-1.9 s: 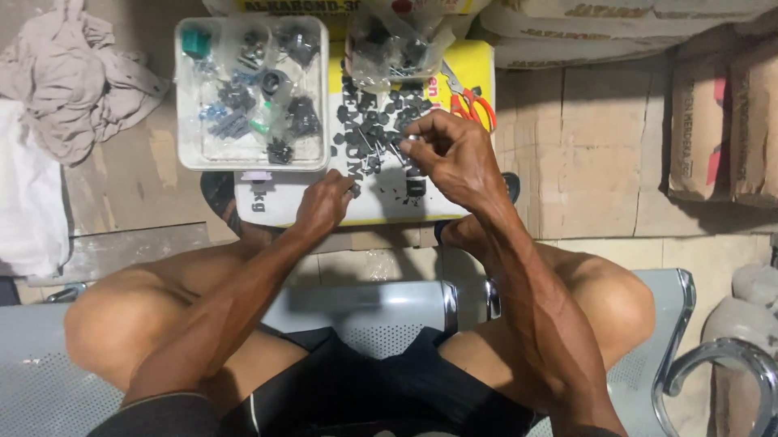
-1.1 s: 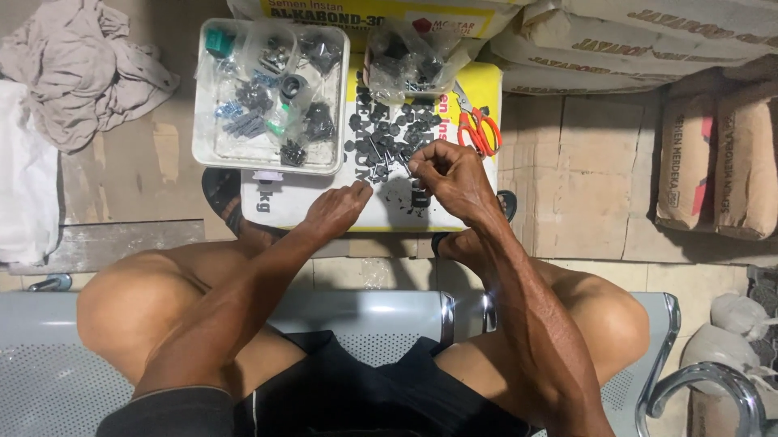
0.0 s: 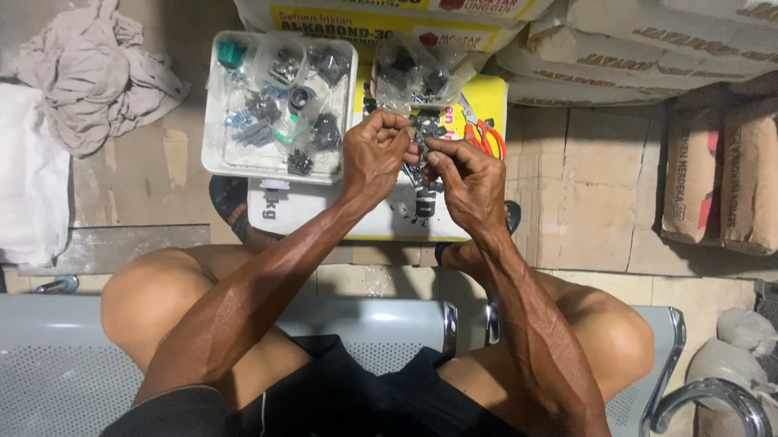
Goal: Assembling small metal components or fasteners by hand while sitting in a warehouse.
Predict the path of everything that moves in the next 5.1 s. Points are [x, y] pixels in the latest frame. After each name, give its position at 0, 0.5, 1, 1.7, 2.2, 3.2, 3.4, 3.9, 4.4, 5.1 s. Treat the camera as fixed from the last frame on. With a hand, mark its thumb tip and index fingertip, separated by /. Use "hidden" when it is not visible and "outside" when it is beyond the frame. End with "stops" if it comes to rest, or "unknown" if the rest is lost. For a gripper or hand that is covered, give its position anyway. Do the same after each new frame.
small metal screw: [411, 131] [454, 137] [451, 168] hidden hidden hidden hidden hidden hidden hidden
small metal screw: hidden hidden hidden hidden [421, 148] [422, 118] [427, 118] [456, 126] [456, 159] hidden
left hand: [405, 132]/[408, 125] [444, 137]/[456, 133] [428, 141]/[431, 138] [404, 158]/[409, 160] [411, 172]/[411, 180] [416, 114]/[420, 108] [419, 116]/[424, 110] [442, 129]/[453, 126] [430, 141]/[432, 139] [404, 155]/[407, 156]
right hand: [430, 155]/[428, 143] [456, 137]/[460, 129] [454, 171]/[454, 167] [430, 170]/[433, 168] [457, 144]/[449, 135] [450, 135]/[444, 124] [450, 136]/[444, 126] [462, 127]/[470, 100] [453, 168]/[456, 169] [452, 167]/[453, 165]

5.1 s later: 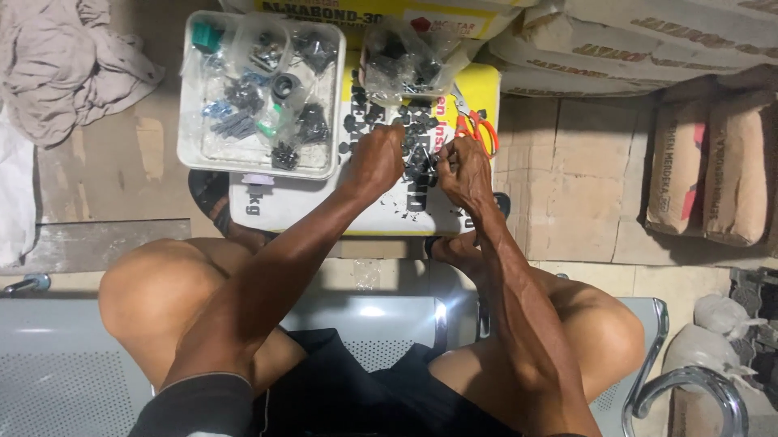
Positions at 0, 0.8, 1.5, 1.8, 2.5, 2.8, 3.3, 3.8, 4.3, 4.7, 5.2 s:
small metal screw: hidden [411, 124] [415, 115] [422, 112] [437, 134] hidden hidden hidden hidden hidden hidden
small metal screw: hidden hidden hidden hidden hidden hidden hidden [410, 163] [398, 144] [404, 139] [406, 129]
left hand: [393, 149]/[396, 150] [410, 132]/[409, 125] [406, 106]/[408, 101] [408, 109]/[418, 106] [424, 133]/[435, 132] [397, 162]/[401, 163] [395, 170]/[393, 172] [407, 167]/[410, 163] [394, 146]/[397, 138] [401, 141]/[404, 136] [399, 126]/[401, 120]
right hand: [443, 161]/[445, 160] [452, 134]/[450, 126] [432, 141]/[425, 125] [437, 136]/[431, 122] [440, 135]/[438, 125] [423, 161]/[427, 157] [417, 174]/[416, 169] [424, 172]/[423, 170] [436, 174]/[428, 167] [432, 165]/[429, 164] [426, 148]/[416, 136]

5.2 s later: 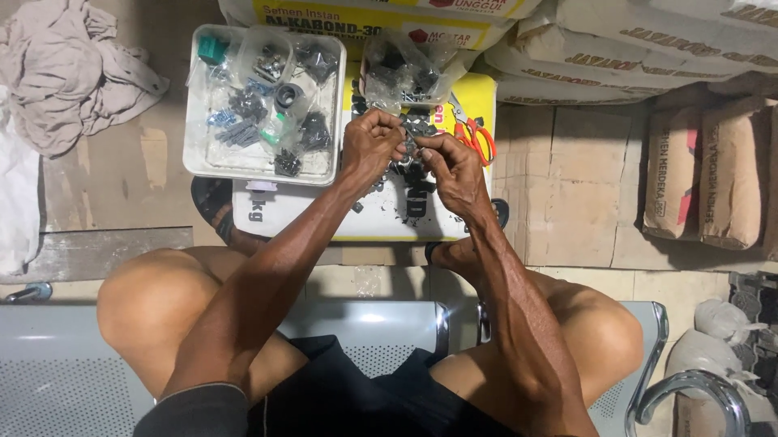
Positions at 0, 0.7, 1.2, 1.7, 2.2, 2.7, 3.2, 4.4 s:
small metal screw: [406, 134] [432, 135] hidden hidden hidden hidden hidden hidden
left hand: [399, 131]/[401, 126] [421, 138]/[430, 134] [397, 146]/[398, 147] [385, 152]/[389, 158] [389, 156]/[389, 162] [407, 129]/[412, 130] [405, 125]/[411, 125] [387, 169]/[390, 176]
right hand: [426, 152]/[416, 140] [437, 141]/[441, 120] [427, 168]/[428, 165] [416, 170]/[413, 170] [430, 151]/[424, 144] [433, 146]/[427, 138] [430, 145]/[425, 137] [417, 199]/[414, 190]

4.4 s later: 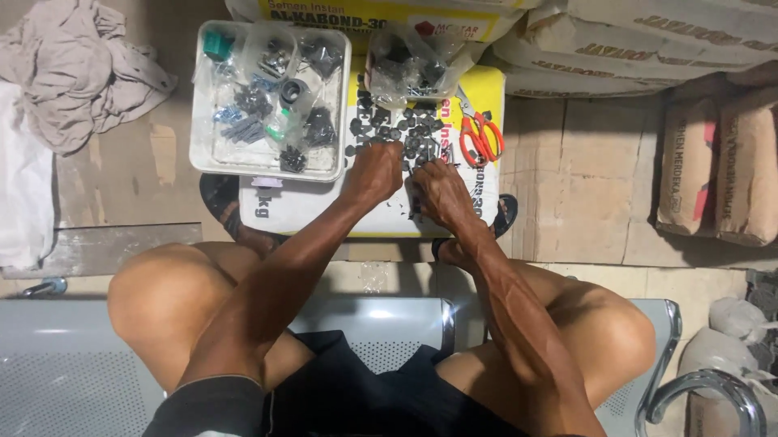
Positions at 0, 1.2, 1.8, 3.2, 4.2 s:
small metal screw: hidden [418, 125] [446, 130] hidden hidden
left hand: [392, 164]/[395, 171] [411, 120]/[412, 116] [430, 134]/[441, 130] [400, 156]/[399, 168] [395, 126]/[399, 124]
right hand: [423, 194]/[420, 185] [435, 149]/[430, 128] [447, 138]/[450, 119] [421, 174]/[417, 169] [403, 190]/[399, 185]

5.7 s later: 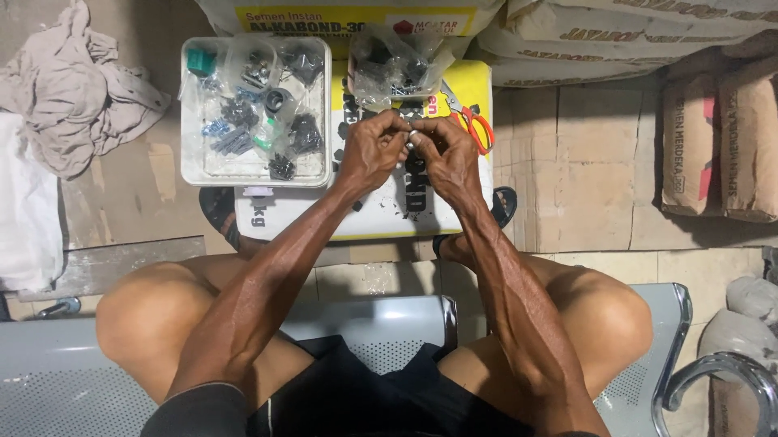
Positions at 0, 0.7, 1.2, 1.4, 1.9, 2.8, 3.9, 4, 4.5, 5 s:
small metal screw: hidden hidden [396, 151] [404, 152] [420, 145] [417, 139] [405, 134] [409, 136] [413, 143] hidden
left hand: [403, 136]/[413, 132] [385, 169]/[390, 168] [397, 161]/[401, 155] [404, 157]/[409, 155] [416, 154]/[421, 150] [414, 129]/[415, 132] [395, 125]/[401, 121] [405, 136]/[412, 135] [406, 152]/[415, 144] [370, 170]/[378, 162]
right hand: [415, 133]/[414, 124] [417, 159]/[420, 153] [433, 188]/[431, 182] [434, 188]/[435, 185] [426, 145]/[427, 141] [425, 142]/[427, 143] [414, 145]/[407, 142] [415, 144]/[412, 140] [418, 149]/[421, 144] [401, 173]/[399, 172]

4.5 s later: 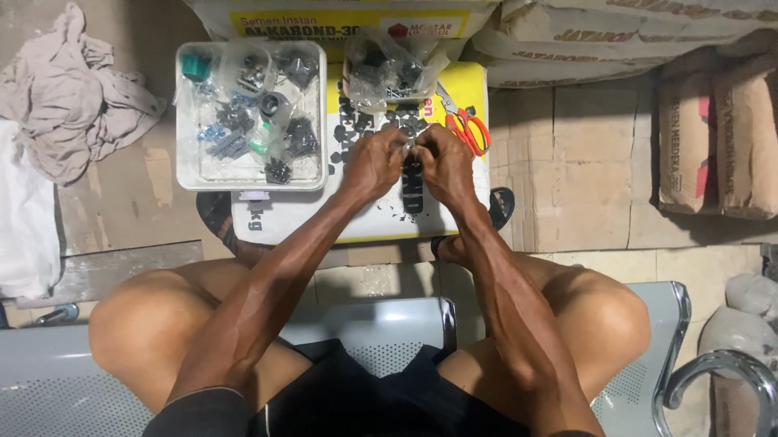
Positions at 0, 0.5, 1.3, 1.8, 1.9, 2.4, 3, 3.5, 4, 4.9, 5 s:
small metal screw: hidden hidden hidden hidden hidden hidden hidden hidden hidden [399, 163] [413, 176]
left hand: [402, 153]/[412, 146] [367, 172]/[374, 164] [367, 180]/[372, 176] [382, 168]/[383, 173] [384, 151]/[387, 158] [372, 133]/[374, 131] [378, 138]/[382, 134] [385, 146]/[393, 145] [363, 194]/[369, 180] [402, 160]/[406, 169] [413, 178]/[415, 175]
right hand: [414, 150]/[417, 146] [398, 175]/[397, 174] [399, 154]/[390, 150] [418, 142]/[415, 134] [416, 148]/[415, 133] [399, 159]/[391, 146] [401, 155]/[393, 144] [399, 146]/[396, 139] [379, 166]/[380, 167] [425, 158]/[418, 149] [429, 144]/[426, 130]

